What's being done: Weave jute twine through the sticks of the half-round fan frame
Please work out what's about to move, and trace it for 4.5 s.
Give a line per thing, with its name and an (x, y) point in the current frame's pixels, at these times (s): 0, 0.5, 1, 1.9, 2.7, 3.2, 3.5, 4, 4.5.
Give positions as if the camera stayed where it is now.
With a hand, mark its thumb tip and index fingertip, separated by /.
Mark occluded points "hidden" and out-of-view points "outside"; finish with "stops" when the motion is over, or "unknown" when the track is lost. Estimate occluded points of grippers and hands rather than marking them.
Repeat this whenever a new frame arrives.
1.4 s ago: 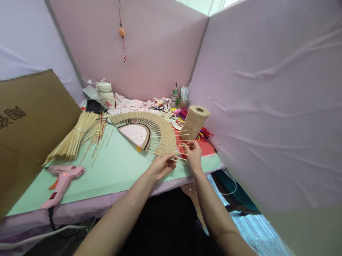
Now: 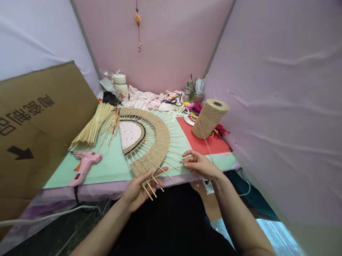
half-round woven fan frame: (150, 139) (149, 139) (149, 138) (159, 119) (149, 122) (145, 121) (146, 120) (140, 120) (138, 121)
jute twine strand: (182, 161) (184, 162) (182, 157) (190, 150) (179, 149) (176, 149) (178, 139) (171, 146) (168, 147)
left hand: (154, 170)/(162, 168) (152, 171)/(159, 171) (152, 169)/(160, 168) (178, 150)/(182, 152) (155, 153)/(149, 140) (169, 154)/(151, 122) (168, 157)/(151, 123) (158, 152)/(150, 126) (155, 133)/(140, 111)
right hand: (184, 165)/(184, 157) (186, 161)/(187, 156) (181, 155)/(187, 157) (173, 109)/(170, 101) (159, 116)/(157, 104) (152, 118)/(150, 106) (162, 122)/(155, 108) (152, 118)/(151, 109) (150, 118)/(151, 109)

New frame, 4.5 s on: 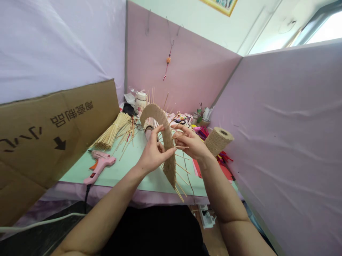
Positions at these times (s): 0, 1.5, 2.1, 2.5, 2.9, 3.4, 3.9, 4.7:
half-round woven fan frame: (162, 135) (161, 132) (159, 130) (158, 129) (158, 129) (158, 129) (158, 130) (160, 130)
jute twine strand: (185, 162) (203, 151) (190, 147) (192, 145) (193, 148) (183, 148) (187, 150) (190, 140)
left hand: (175, 148)/(164, 127) (174, 149)/(170, 125) (171, 150)/(168, 128) (171, 152)/(174, 134) (173, 152)/(177, 138) (172, 152)/(170, 129) (175, 149)/(175, 121) (180, 151)/(178, 124)
right hand: (175, 135)/(174, 127) (201, 128)/(199, 131) (175, 119)/(177, 123) (180, 116)/(183, 121) (178, 117)/(179, 118) (168, 122)/(168, 125) (172, 117)/(173, 121) (181, 107)/(180, 111)

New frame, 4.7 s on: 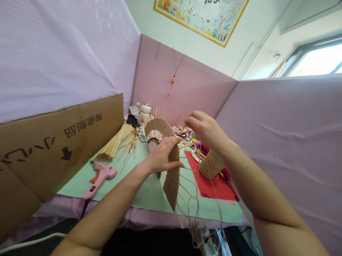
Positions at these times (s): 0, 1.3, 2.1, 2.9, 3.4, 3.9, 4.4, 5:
half-round woven fan frame: (166, 144) (165, 145) (165, 145) (166, 151) (168, 152) (165, 153) (161, 153) (153, 146)
jute twine strand: (196, 156) (192, 153) (180, 143) (182, 149) (185, 128) (181, 132) (172, 143) (176, 147)
left hand: (185, 167)/(183, 140) (179, 156)/(183, 140) (179, 157)/(183, 143) (180, 135)/(175, 123) (185, 137)/(180, 129) (183, 138)/(180, 129) (172, 132)/(170, 125) (160, 125)/(161, 111)
right hand: (187, 124)/(185, 128) (184, 120)/(183, 123) (173, 122)/(176, 125) (171, 123)/(173, 125) (184, 104)/(183, 106) (176, 117)/(178, 120) (170, 124)/(172, 128) (177, 123)/(177, 126)

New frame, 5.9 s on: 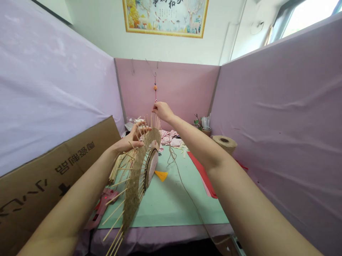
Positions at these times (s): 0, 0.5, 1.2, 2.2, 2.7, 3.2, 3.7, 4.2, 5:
half-round woven fan frame: (142, 161) (138, 160) (139, 159) (126, 123) (136, 97) (146, 105) (142, 101) (112, 73) (156, 130)
jute twine strand: (171, 148) (165, 152) (171, 172) (168, 156) (168, 157) (176, 158) (176, 153) (168, 149) (175, 176)
pink hot glue gun: (106, 200) (106, 200) (106, 200) (106, 200) (106, 200) (102, 208) (113, 187) (109, 191) (109, 191)
pink patterned cloth: (169, 137) (169, 137) (169, 137) (169, 137) (169, 137) (169, 137) (169, 137) (159, 133) hidden
left hand: (143, 144)/(146, 121) (143, 140)/(144, 123) (143, 141)/(146, 125) (126, 150)/(128, 149) (136, 136)/(136, 135) (109, 220)/(103, 211) (114, 192)/(113, 185) (167, 141)/(164, 133) (163, 157)/(163, 155)
right hand: (152, 110)/(153, 112) (159, 135)/(159, 136) (152, 127)/(152, 129) (157, 78)/(155, 87) (176, 78)/(172, 85) (179, 83)/(178, 90) (179, 76)/(176, 84) (175, 64)/(169, 71) (173, 112)/(170, 115)

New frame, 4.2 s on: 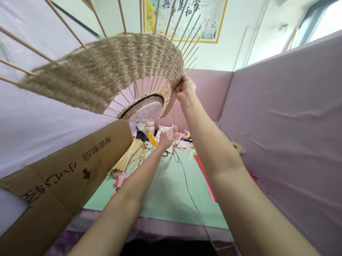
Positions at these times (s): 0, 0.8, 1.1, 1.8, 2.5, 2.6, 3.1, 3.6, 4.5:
half-round woven fan frame: (131, 78) (164, 130) (163, 137) (173, 139) (170, 139) (170, 138) (167, 139) (168, 139) (165, 137)
jute twine strand: (175, 149) (179, 175) (178, 176) (177, 176) (179, 176) (178, 176) (179, 176) (190, 174) (194, 167)
left hand: (174, 142)/(172, 134) (170, 155)/(169, 153) (178, 123)/(180, 113) (177, 129)/(178, 130) (180, 131)/(186, 124) (183, 131)/(187, 120) (188, 132)/(187, 130) (185, 130)/(185, 129) (185, 130)/(184, 128)
right hand: (186, 71)/(180, 77) (182, 114)/(179, 117) (182, 123)/(179, 125) (188, 129)/(185, 130) (191, 132)/(189, 132) (191, 132)/(189, 132) (191, 132)/(188, 133) (199, 133)/(198, 134) (194, 144)/(192, 145)

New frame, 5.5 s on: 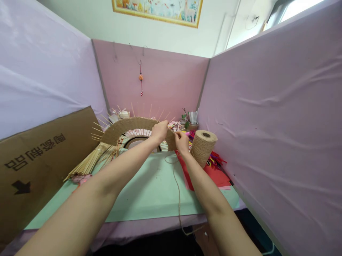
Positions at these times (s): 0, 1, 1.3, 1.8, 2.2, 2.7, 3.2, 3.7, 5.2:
half-round woven fan frame: (139, 131) (138, 131) (138, 130) (137, 130) (141, 129) (163, 113) (154, 110) (152, 117) (158, 130)
jute twine strand: (173, 159) (174, 159) (174, 159) (171, 160) (172, 160) (179, 111) (169, 103) (176, 107) (198, 143)
left hand: (167, 127)/(168, 125) (169, 127)/(169, 126) (170, 127)/(168, 126) (169, 128)/(169, 120) (169, 126)/(170, 126) (165, 96)/(165, 98) (153, 93)/(153, 93) (165, 95)/(156, 96) (180, 110)/(169, 114)
right hand: (176, 133)/(173, 134) (184, 123)/(181, 124) (186, 125)/(183, 127) (175, 141)/(172, 138) (177, 139)/(174, 136) (183, 114)/(179, 113) (175, 109)/(172, 110) (184, 113)/(180, 115) (204, 152)/(212, 149)

